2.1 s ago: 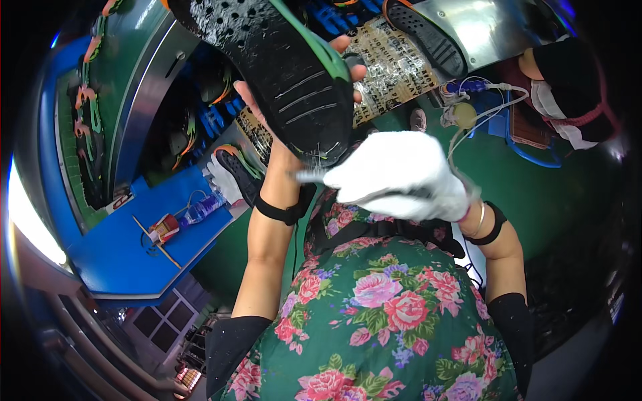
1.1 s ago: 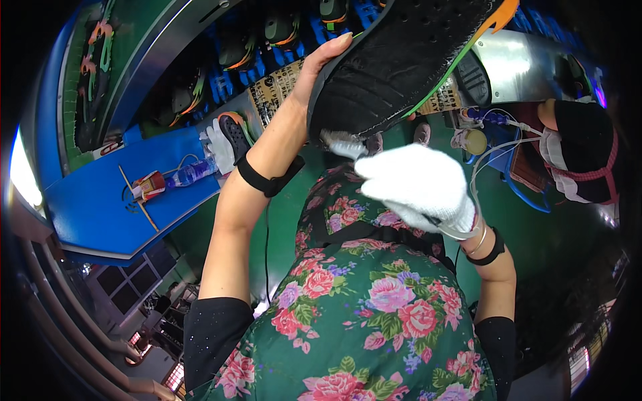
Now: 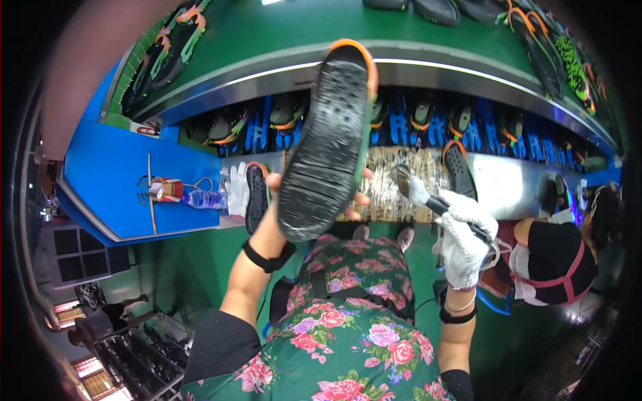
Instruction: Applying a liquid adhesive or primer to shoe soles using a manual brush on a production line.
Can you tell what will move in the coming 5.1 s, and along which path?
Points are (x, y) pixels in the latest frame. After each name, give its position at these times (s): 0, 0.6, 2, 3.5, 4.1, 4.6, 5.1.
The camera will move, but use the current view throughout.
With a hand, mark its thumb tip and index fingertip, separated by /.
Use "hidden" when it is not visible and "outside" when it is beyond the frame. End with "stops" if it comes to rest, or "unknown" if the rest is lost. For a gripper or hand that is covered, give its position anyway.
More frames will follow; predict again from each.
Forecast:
glue brush with feed tube: (439, 207) (401, 216) (430, 206) (436, 201) (409, 210) (420, 216) (407, 225)
black sole with orange-green trim: (386, 4) hidden (396, 227) (421, 206) (415, 190) (416, 185) (422, 180)
left hand: (260, 161)/(354, 151) (329, 12)/(313, 2) (356, 193)/(404, 223) (377, 183)/(424, 193) (374, 177)/(413, 185) (359, 166)/(415, 189) (381, 164)/(422, 195)
right hand: (443, 222)/(448, 212) (403, 220)/(406, 207) (430, 216)/(434, 204) (436, 224)/(440, 215) (410, 236)/(409, 224) (411, 246)/(412, 229) (406, 254)/(408, 242)

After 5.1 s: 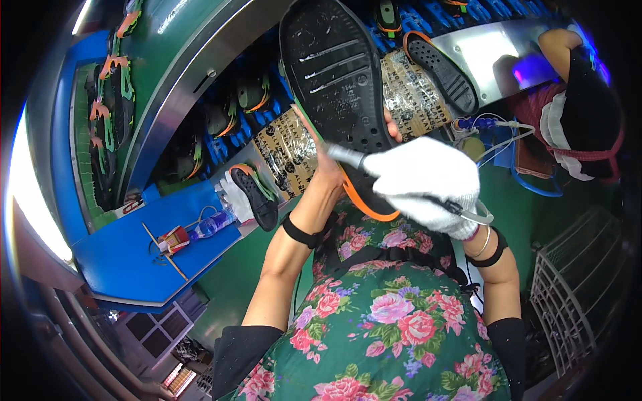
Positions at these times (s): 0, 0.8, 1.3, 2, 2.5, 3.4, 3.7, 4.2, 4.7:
glue brush with feed tube: (369, 163) (370, 175) (376, 175) (361, 184) (403, 195) (370, 195) (390, 196) (409, 158) (387, 165)
black sole with orange-green trim: (341, 105) (318, 90) (316, 93) (320, 87) (355, 92) (397, 114) (393, 112) (379, 143) (362, 138)
left hand: (310, 109)/(383, 113) (295, 100)/(358, 99) (296, 95)/(356, 93) (265, 96)/(353, 80) (272, 86)/(378, 57) (351, 71)/(399, 100) (353, 73)/(404, 98) (388, 156)/(409, 154) (310, 163)/(365, 140)
right hand: (389, 197)/(376, 186) (383, 201)/(377, 196) (394, 198)/(387, 187) (384, 215)/(375, 205) (406, 206)/(406, 196) (390, 223)/(371, 218) (402, 203)/(398, 194) (419, 170)/(413, 162) (400, 189)/(391, 177)

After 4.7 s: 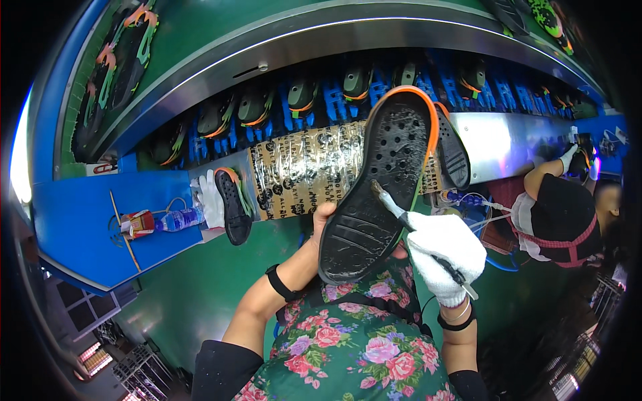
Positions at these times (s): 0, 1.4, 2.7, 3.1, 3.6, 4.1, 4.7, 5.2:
glue brush with feed tube: (409, 223) (372, 222) (381, 251) (385, 232) (378, 241) (382, 230) (415, 171) (400, 197)
black sole with orange-green trim: (379, 188) (358, 159) (363, 136) (379, 149) (400, 159) (398, 151) (373, 175) (173, 74)
left hand: (323, 196)/(381, 191) (322, 170)/(386, 163) (316, 130)/(403, 122) (314, 121)/(414, 132) (350, 130)/(390, 143) (353, 130)/(388, 143) (338, 162)/(383, 171) (111, 120)/(189, 47)
right hand: (412, 245)/(413, 234) (384, 241)/(379, 233) (391, 263)/(391, 256) (393, 260)/(389, 251) (385, 270)/(372, 264) (388, 251)/(388, 247) (413, 203)/(403, 193) (407, 208)/(406, 192)

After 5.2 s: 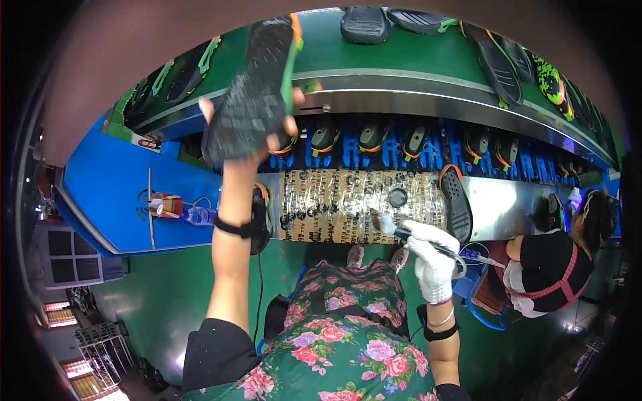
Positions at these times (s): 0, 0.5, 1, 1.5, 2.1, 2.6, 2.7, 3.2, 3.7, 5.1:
glue brush with feed tube: (406, 235) (398, 254) (431, 246) (414, 243) (416, 232) (402, 211) (399, 221) (411, 219) (376, 244) (407, 272)
black sole with orange-green trim: (364, 25) (339, 41) (306, 64) (352, 252) (382, 239) (394, 230) (389, 229) (382, 232) (366, 219) (398, 206)
left hand: (191, 108)/(274, 76) (295, 46)/(301, 41) (263, 91)/(244, 84) (357, 179)/(362, 187) (342, 204)/(401, 222) (361, 209)/(407, 217) (353, 210)/(402, 217) (364, 221)/(396, 218) (333, 207)/(386, 224) (364, 192)/(417, 205)
right hand: (410, 244)/(412, 231) (397, 259)/(398, 246) (436, 254)/(440, 242) (423, 256)/(426, 238) (417, 247)/(421, 236) (404, 258)/(403, 238) (410, 259)/(408, 235) (404, 260)/(403, 240) (375, 271)/(370, 254) (409, 293)/(410, 284)

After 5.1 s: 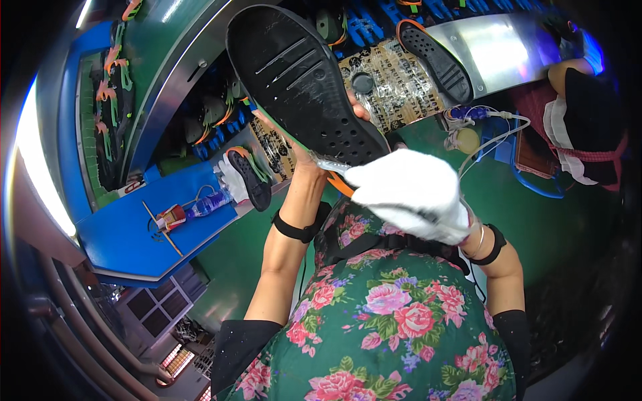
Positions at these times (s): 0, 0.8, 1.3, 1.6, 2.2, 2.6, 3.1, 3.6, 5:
glue brush with feed tube: (356, 174) (381, 177) (372, 174) (347, 184) (364, 173) (365, 190) (368, 175) (357, 195) (378, 126)
black sole with orange-green trim: (309, 100) (303, 98) (287, 93) (274, 94) (288, 96) (299, 88) (347, 89) (374, 96) (351, 91)
left hand: (260, 111)/(338, 85) (257, 109)/(339, 90) (284, 98)/(328, 88) (222, 118)/(310, 82) (266, 101)/(320, 84) (264, 92)/(329, 81) (257, 68)/(366, 58) (325, 51)/(384, 75) (290, 115)/(342, 98)
right hand: (378, 200)/(361, 190) (396, 206)/(386, 195) (391, 201)/(380, 188) (365, 212)/(346, 205) (378, 194)/(374, 188) (384, 203)/(375, 193) (378, 205)/(363, 199) (380, 214)/(359, 210) (388, 160)/(373, 141)

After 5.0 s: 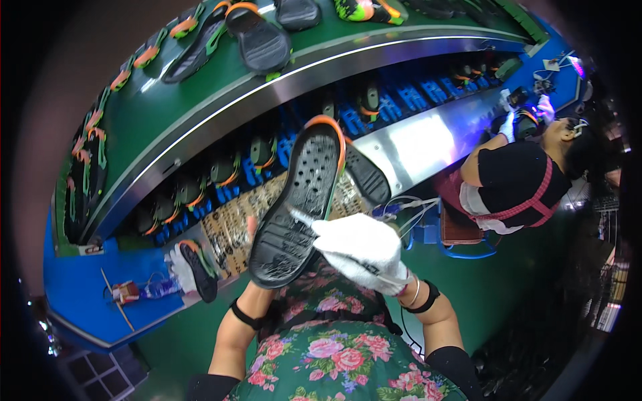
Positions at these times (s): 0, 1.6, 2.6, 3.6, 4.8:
glue brush with feed tube: (323, 229) (286, 223) (298, 259) (300, 258) (325, 196)
black sole with orange-green trim: (299, 200) (271, 177) (261, 188) (315, 192) (188, 209)
left hand: (250, 217)/(292, 206) (250, 194)/(312, 172) (229, 195)/(292, 165) (266, 187)/(294, 184) (155, 250)/(217, 201)
right hand: (330, 252)/(320, 239) (302, 259)/(285, 244) (311, 279)/(303, 275) (317, 284)/(300, 280) (327, 211)/(324, 200)

